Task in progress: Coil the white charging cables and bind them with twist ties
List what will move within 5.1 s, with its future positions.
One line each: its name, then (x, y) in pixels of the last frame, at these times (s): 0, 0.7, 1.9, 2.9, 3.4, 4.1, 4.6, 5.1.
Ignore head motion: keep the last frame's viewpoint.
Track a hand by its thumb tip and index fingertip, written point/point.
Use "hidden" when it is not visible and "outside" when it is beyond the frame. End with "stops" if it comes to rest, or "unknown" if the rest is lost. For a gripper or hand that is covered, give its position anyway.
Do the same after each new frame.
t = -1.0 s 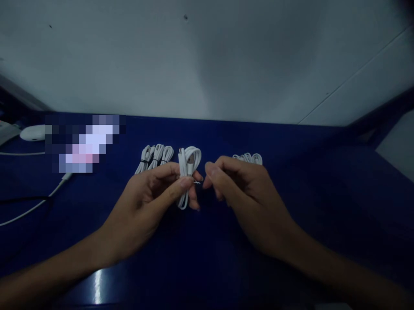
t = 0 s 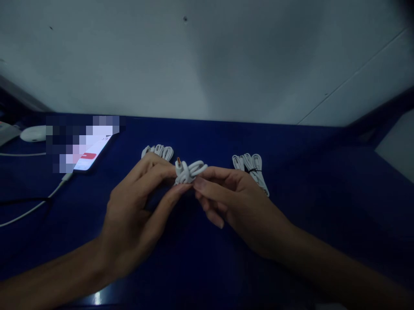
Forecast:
coiled white cable with light twist tie: (188, 174) (194, 178) (190, 184) (190, 175) (191, 184) (192, 184) (187, 189) (188, 183)
left hand: (189, 182)/(200, 181) (183, 186)/(197, 184) (194, 177)/(192, 171) (198, 177)/(191, 172) (193, 173)/(195, 158) (198, 178)/(192, 175) (196, 172)/(195, 191) (192, 173)/(192, 167)
right hand: (185, 184)/(189, 194) (185, 185)/(188, 191) (204, 175)/(196, 191) (201, 174)/(202, 187) (201, 174)/(201, 186) (201, 174)/(199, 187) (203, 183)/(191, 196) (201, 170)/(197, 180)

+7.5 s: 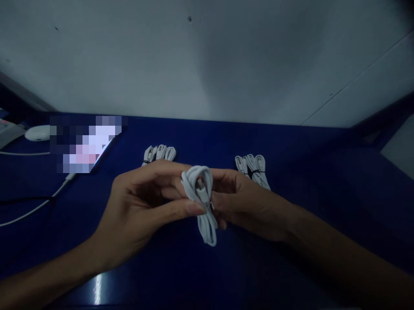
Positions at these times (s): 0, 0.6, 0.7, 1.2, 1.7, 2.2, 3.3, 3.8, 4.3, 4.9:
coiled white cable with light twist tie: (202, 203) (198, 184) (197, 182) (197, 182) (198, 186) (201, 192) (203, 187) (200, 185) stops
left hand: (211, 212)/(211, 183) (200, 195)/(195, 170) (199, 192)/(194, 166) (206, 190)/(196, 167) (203, 191)/(196, 170) (200, 183)/(208, 162) (214, 195)/(217, 197) (211, 195)/(207, 189) (214, 193)/(211, 191) (206, 198)/(204, 182)
right hand: (202, 216)/(204, 198) (205, 183)/(212, 181) (205, 183)/(211, 181) (205, 185)/(210, 177) (201, 189)/(205, 183) (205, 170)/(200, 171) (206, 168)/(217, 182) (209, 170)/(209, 186) (211, 169)/(208, 188) (213, 166)/(208, 187)

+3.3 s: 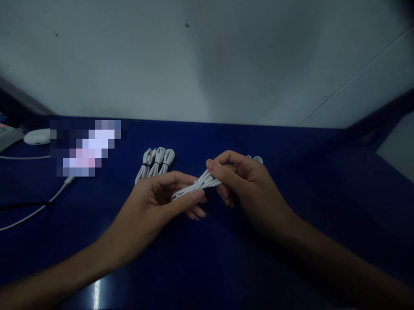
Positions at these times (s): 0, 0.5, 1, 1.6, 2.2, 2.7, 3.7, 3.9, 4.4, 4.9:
coiled white cable with light twist tie: (199, 184) (196, 183) (196, 184) (194, 185) (193, 183) (195, 180) (196, 182) (198, 186) (195, 185) (200, 194)
left hand: (209, 191)/(212, 194) (206, 191)/(203, 186) (209, 189)/(207, 187) (202, 195)/(199, 179) (206, 192)/(199, 183) (203, 185)/(200, 179) (199, 192)/(199, 180) (197, 196)/(201, 183) (196, 196)/(199, 179) (206, 202)/(209, 188)
right hand: (202, 166)/(212, 180) (204, 168)/(205, 183) (206, 166)/(204, 185) (208, 164)/(204, 184) (208, 167)/(205, 181) (202, 176)/(204, 183) (197, 178)/(209, 186) (199, 177)/(213, 190) (204, 167)/(205, 191) (207, 172)/(218, 201)

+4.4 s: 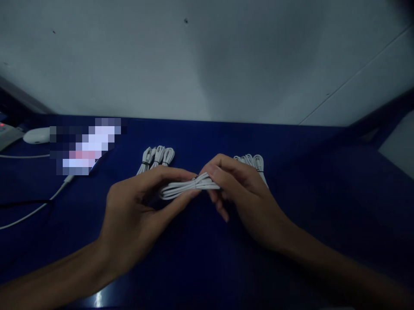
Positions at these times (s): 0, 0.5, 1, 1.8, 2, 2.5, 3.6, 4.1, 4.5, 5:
coiled white cable with light twist tie: (193, 184) (198, 193) (197, 192) (197, 190) (196, 187) (196, 183) (206, 183) (203, 165) (212, 160) (213, 166)
left hand: (195, 195)/(198, 178) (204, 201)/(207, 187) (205, 200)/(208, 182) (205, 195)/(207, 183) (204, 191)/(207, 182) (205, 191)/(203, 179) (207, 195)/(208, 178) (189, 172)/(200, 197) (193, 179)/(201, 180) (201, 191)/(205, 195)
right hand: (202, 166)/(204, 190) (206, 171)/(216, 200) (207, 165)/(199, 181) (207, 164)/(198, 180) (208, 165)/(199, 182) (205, 171)/(206, 189) (213, 160)/(225, 195) (204, 161)/(205, 165) (212, 145)/(201, 152) (209, 157)/(201, 168)

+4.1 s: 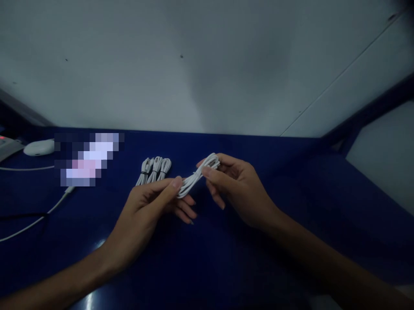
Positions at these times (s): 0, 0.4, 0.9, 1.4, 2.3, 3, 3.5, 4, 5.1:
coiled white cable with light twist tie: (198, 175) (204, 171) (206, 176) (202, 183) (198, 190) (198, 189) (241, 168) (243, 177) (218, 174)
left hand: (188, 180)/(196, 200) (191, 186)/(197, 186) (197, 195)/(200, 199) (207, 203)/(210, 204) (206, 201)/(217, 221) (203, 198)/(217, 209) (207, 210)/(218, 215) (211, 213)/(218, 214) (216, 214)/(221, 214)
right hand: (199, 172)/(200, 175) (205, 160)/(197, 165) (202, 169)/(197, 177) (189, 188)/(199, 192) (195, 177)/(200, 187) (197, 178)/(193, 185) (230, 152)/(234, 165) (230, 163)/(236, 176) (210, 173)/(215, 177)

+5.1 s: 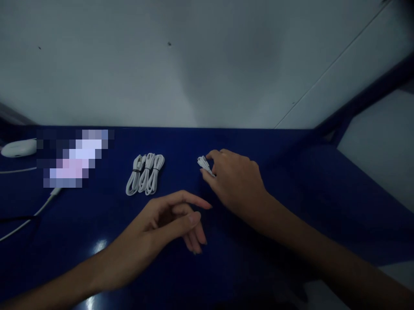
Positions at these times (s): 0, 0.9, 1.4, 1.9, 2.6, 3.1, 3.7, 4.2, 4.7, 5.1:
coiled white cable with light twist tie: (210, 169) (236, 170) (235, 169) (231, 172) (230, 172) (230, 172) (230, 172) (230, 172) hidden hidden
coiled white cable with black twist tie: (155, 172) (155, 172) (155, 172) (155, 172) (155, 172) (176, 172) (170, 171) (167, 171) (173, 172) (168, 172)
left hand: (206, 211)/(213, 209) (204, 214)/(212, 211) (205, 214)/(212, 212) (167, 178)/(166, 185) (160, 174)/(148, 178) (175, 176)/(177, 182) (182, 185)/(171, 177) (181, 188)/(170, 179) (182, 185)/(181, 174) (177, 178)/(179, 169)
right hand: (201, 168)/(207, 172) (228, 163)/(229, 156) (227, 167)/(229, 158) (218, 162)/(228, 154) (172, 181)/(173, 188) (177, 171)/(174, 176) (172, 173)/(177, 173) (175, 169)/(175, 178) (178, 163)/(180, 179) (175, 163)/(183, 184)

